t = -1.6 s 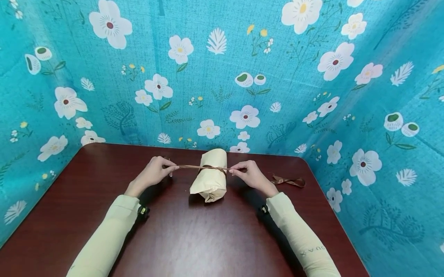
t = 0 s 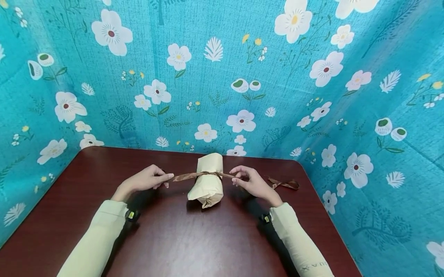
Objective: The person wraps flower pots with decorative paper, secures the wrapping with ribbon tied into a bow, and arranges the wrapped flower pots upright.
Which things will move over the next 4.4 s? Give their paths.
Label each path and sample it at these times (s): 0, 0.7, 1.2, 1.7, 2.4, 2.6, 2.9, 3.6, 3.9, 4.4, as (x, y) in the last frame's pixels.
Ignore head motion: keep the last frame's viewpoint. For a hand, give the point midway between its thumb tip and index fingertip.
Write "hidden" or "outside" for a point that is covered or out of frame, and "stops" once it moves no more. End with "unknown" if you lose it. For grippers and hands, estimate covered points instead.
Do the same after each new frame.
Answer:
brown ribbon: (207, 173) (208, 173) (208, 172) (212, 172) (215, 162) (215, 163) (211, 168) (205, 169) (205, 168) (204, 165)
left hand: (173, 183) (198, 147) (211, 144) (212, 153) (218, 172) (219, 171) (214, 167) (206, 161) stops
right hand: (235, 179) (233, 181) (236, 174) (231, 162) (219, 154) (216, 153) (209, 161) (212, 173) (213, 168) (213, 167)

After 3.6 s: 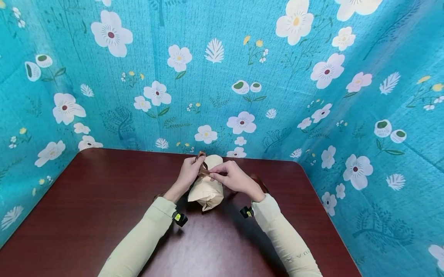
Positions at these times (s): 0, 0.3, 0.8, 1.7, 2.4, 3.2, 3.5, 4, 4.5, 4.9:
left hand: (207, 162) (209, 164) (206, 164) (205, 164) (203, 155) (176, 162) (171, 164) (172, 169) (182, 184) (198, 178)
right hand: (213, 175) (214, 170) (214, 169) (211, 163) (231, 169) (242, 182) (240, 184) (242, 186) (239, 191) (228, 187)

